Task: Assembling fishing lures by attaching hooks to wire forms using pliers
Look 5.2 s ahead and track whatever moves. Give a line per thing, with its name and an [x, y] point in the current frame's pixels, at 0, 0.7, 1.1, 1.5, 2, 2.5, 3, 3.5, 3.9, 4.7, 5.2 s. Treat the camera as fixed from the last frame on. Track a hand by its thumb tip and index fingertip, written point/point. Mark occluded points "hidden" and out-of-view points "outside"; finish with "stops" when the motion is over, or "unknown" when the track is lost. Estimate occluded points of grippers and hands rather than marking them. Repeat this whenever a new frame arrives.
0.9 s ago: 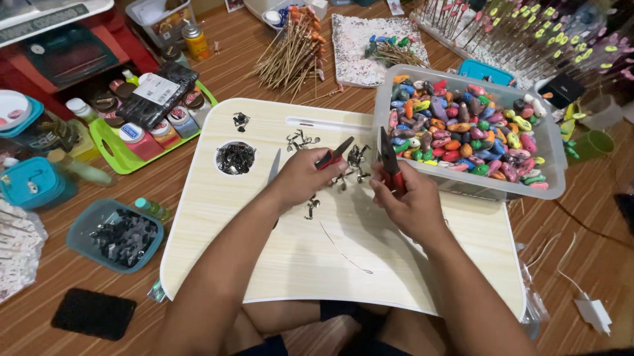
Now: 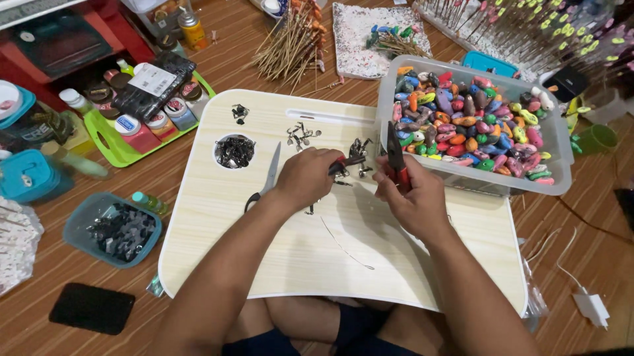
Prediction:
small red-handled pliers: [343, 164] [343, 152] [347, 150] [346, 150] [346, 153] [351, 156] [344, 153] [350, 160] [344, 162] [350, 169] [312, 146]
red-handled long-nose pliers: [397, 161] [391, 163] [396, 158] [409, 155] [401, 164] [415, 162] [406, 185] [410, 190] [408, 190] [413, 187] [380, 178]
small metal hook piece: hidden [364, 172] [368, 169] [368, 169] [364, 178] [371, 179] [376, 168] [378, 172] [379, 171] [379, 170] [337, 146]
left hand: [328, 174]/[341, 161] [354, 173]/[358, 159] [358, 171]/[361, 156] [358, 173]/[360, 158] [355, 173]/[357, 161] [363, 177]/[364, 171] [369, 170]/[360, 162] [372, 174]/[366, 169] [346, 168]/[351, 166] [353, 176]/[347, 180] [320, 150]/[301, 155]
right hand: [380, 175]/[380, 162] [373, 182]/[379, 169] [371, 180]/[377, 162] [378, 178]/[388, 154] [375, 187]/[383, 159] [380, 183]/[391, 158] [368, 173]/[380, 172] [381, 171]/[387, 172] [386, 176]/[390, 180] [386, 178]/[389, 179] [375, 189]/[367, 161]

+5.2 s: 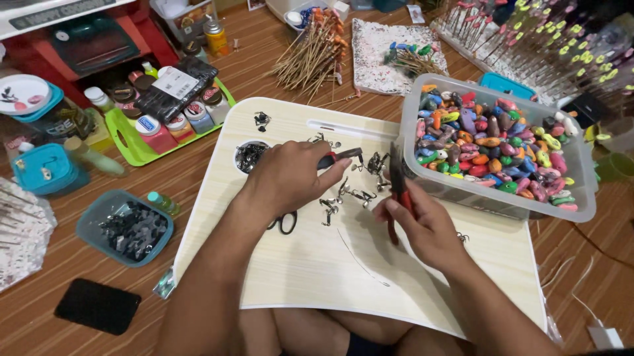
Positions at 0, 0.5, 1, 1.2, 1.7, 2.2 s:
red-handled long-nose pliers: [399, 193] [370, 213] [375, 214] [376, 214] [381, 214] [381, 212]
left hand: [344, 161]/[323, 165] [341, 166]/[319, 168] [340, 169]/[320, 171] [342, 172]/[322, 174] [344, 173]/[323, 175] [348, 173]/[324, 181]
right hand: [393, 203]/[387, 175] [370, 230]/[369, 180] [376, 227]/[375, 178] [379, 225]/[373, 176] [385, 225]/[376, 177] [372, 233]/[372, 177]

